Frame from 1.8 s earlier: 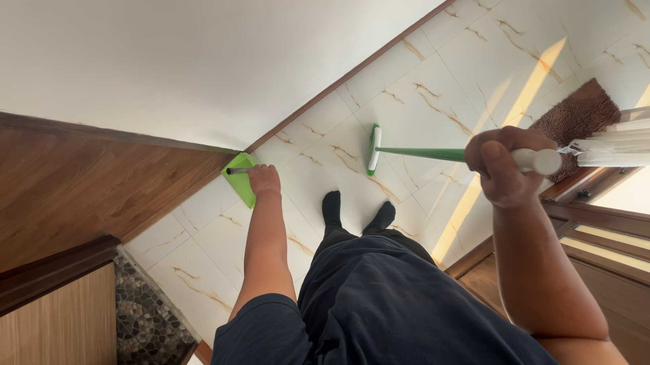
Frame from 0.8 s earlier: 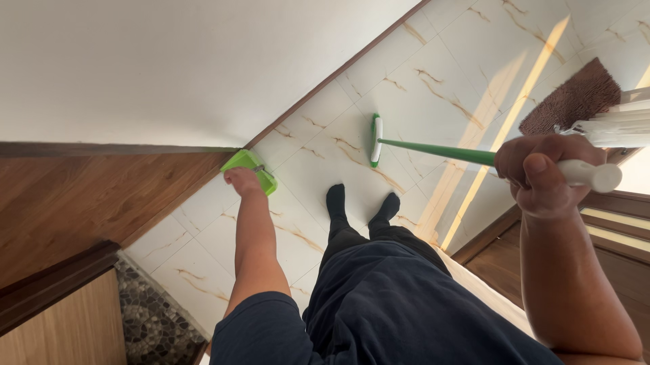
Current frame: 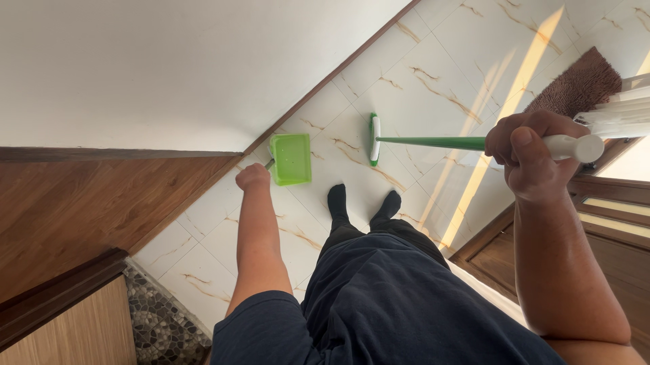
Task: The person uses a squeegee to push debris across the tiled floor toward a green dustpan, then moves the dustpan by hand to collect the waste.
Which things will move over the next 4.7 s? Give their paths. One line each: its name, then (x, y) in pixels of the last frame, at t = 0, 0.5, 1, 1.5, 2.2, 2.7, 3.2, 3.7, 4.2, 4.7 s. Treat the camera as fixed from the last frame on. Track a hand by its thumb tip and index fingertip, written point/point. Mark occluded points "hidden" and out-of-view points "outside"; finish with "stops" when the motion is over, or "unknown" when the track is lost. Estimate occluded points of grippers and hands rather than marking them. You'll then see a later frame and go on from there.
green and white long-handled squeegee broom: (447, 142) (465, 129) (492, 115) (479, 117) (400, 119) (389, 118) (398, 100) (401, 102) (376, 108) (352, 110)
green dustpan with gray handle: (289, 159) (297, 145) (307, 142) (308, 147) (289, 143) (298, 148) (291, 138) (290, 137) (289, 136) (263, 137)
left hand: (260, 173)/(260, 177) (273, 164)/(270, 169) (274, 157)/(251, 155) (274, 170)/(265, 163) (270, 157)/(271, 157) (277, 145)/(278, 146) (274, 145)/(274, 149) (272, 146)/(271, 148) (271, 148)/(271, 147) (373, 135)/(355, 97)
right hand: (520, 131)/(525, 154) (570, 119)/(564, 131) (582, 86)/(580, 120) (547, 87)/(554, 115) (463, 102)/(460, 107) (447, 97)/(451, 131) (458, 80)/(463, 93) (436, 74)/(437, 106) (424, 72)/(430, 108) (378, 88)/(384, 122)

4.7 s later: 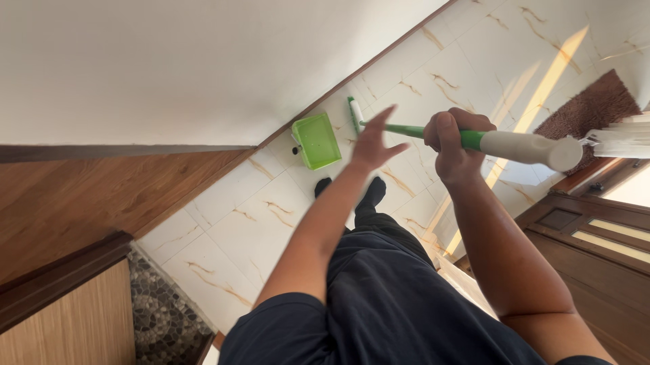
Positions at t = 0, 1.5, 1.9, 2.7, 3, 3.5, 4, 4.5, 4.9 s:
green and white long-handled squeegee broom: (411, 131) (404, 149) (411, 147) (394, 149) (399, 148) (391, 150) (398, 153) (408, 158) (401, 159)
left hand: (406, 147)/(392, 107) (385, 139)/(392, 136) (398, 138)/(405, 135) (380, 138)/(387, 136) (382, 138)/(386, 135) (372, 139)/(377, 135) (382, 141)/(388, 139) (391, 144)/(395, 140) (378, 142)/(382, 138)
right hand: (444, 113)/(443, 145) (440, 156)/(459, 175) (440, 155)/(460, 174) (411, 157)/(438, 173) (444, 157)/(465, 177) (425, 161)/(445, 177) (427, 165)/(453, 184) (441, 191)/(466, 202) (452, 187)/(459, 200)

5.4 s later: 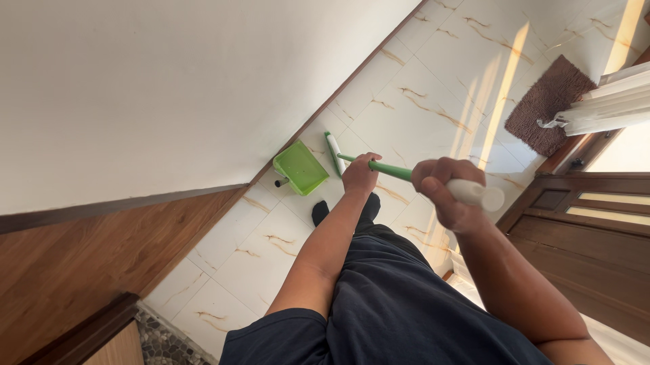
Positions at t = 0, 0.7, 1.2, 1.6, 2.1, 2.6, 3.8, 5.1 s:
green and white long-handled squeegee broom: (392, 170) (431, 167) (501, 136) (512, 115) (558, 82) (634, 36) outside outside
left hand: (374, 158)/(379, 156) (391, 163)/(388, 160) (436, 131)/(427, 138) (454, 120)/(441, 125) (487, 91)/(473, 98) (534, 53)/(520, 62) outside outside
right hand: (422, 181)/(439, 195) (516, 171)/(518, 192) outside/(644, 149) outside outside outside outside outside

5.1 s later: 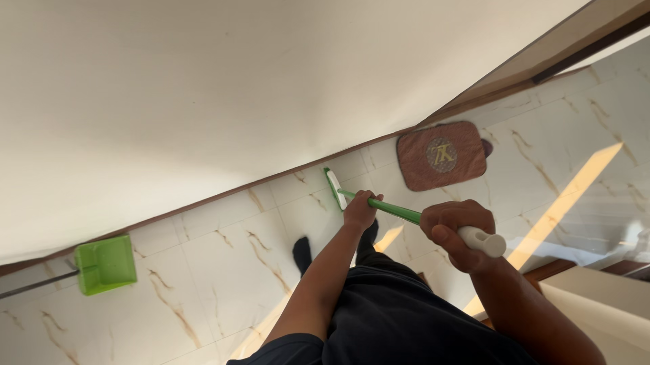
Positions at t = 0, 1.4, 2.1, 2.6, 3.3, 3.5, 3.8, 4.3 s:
green and white long-handled squeegee broom: (397, 211) (424, 194) (461, 167) (470, 150) (477, 154) (460, 160) (448, 161) (454, 159)
left hand: (381, 193)/(374, 200) (399, 182)/(392, 188) (426, 167)/(420, 168) (445, 153)/(439, 157) (446, 159)/(440, 161) (431, 160)/(424, 165) (414, 160)/(407, 167) (424, 160)/(417, 166)
right hand: (434, 229)/(455, 243) (473, 204)/(493, 214) (536, 153)/(550, 165) (525, 135)/(541, 146) (545, 142)/(562, 153) (520, 147)/(537, 157) stops

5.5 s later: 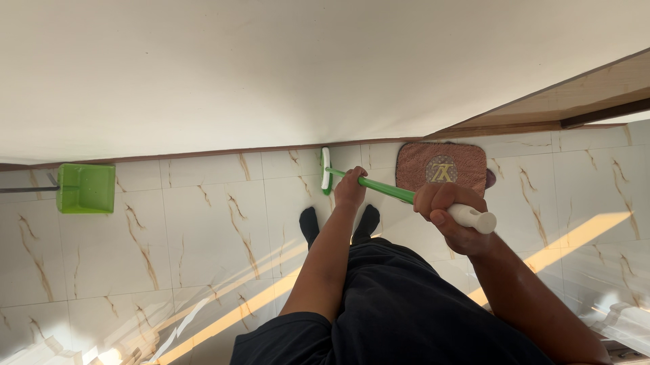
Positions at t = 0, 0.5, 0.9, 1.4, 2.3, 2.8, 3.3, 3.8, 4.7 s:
green and white long-handled squeegee broom: (388, 190) (392, 189) (374, 192) (367, 189) (330, 203) (333, 205) (323, 196) (295, 199) (238, 207)
left hand: (363, 181)/(364, 177) (370, 179)/(373, 176) (347, 181)/(349, 178) (354, 179)/(357, 177) (321, 188)/(325, 187) (331, 190)/(334, 188) (307, 184)/(310, 183) (300, 186)/(304, 186) (261, 191)/(265, 191)
right hand: (432, 214)/(440, 218) (433, 210)/(445, 223) (423, 212)/(439, 228) (382, 212)/(406, 225) (342, 233)/(364, 247) (330, 246)/(357, 259) (346, 220)/(365, 234) (270, 225)/(294, 241) (171, 242)/(198, 254)

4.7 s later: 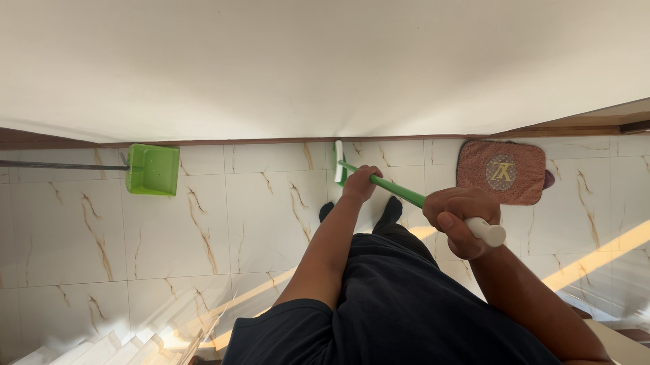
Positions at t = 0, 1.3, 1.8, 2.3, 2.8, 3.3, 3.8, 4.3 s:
green and white long-handled squeegee broom: (399, 191) (410, 182) (370, 186) (344, 193) (311, 190) (294, 192) (291, 199) (281, 190)
left hand: (377, 179)/(380, 179) (380, 176)/(382, 173) (345, 176)/(348, 175) (342, 181)/(345, 180) (306, 176)/(308, 176) (297, 179)/(300, 179) (296, 183)/(298, 182) (278, 178)/(284, 178)
right hand: (441, 216)/(462, 229) (473, 206)/(499, 219) (417, 208)/(439, 219) (343, 222)/(372, 234) (312, 214)/(338, 229) (275, 218)/(299, 235) (266, 234)/(295, 250) (273, 216)/(297, 229)

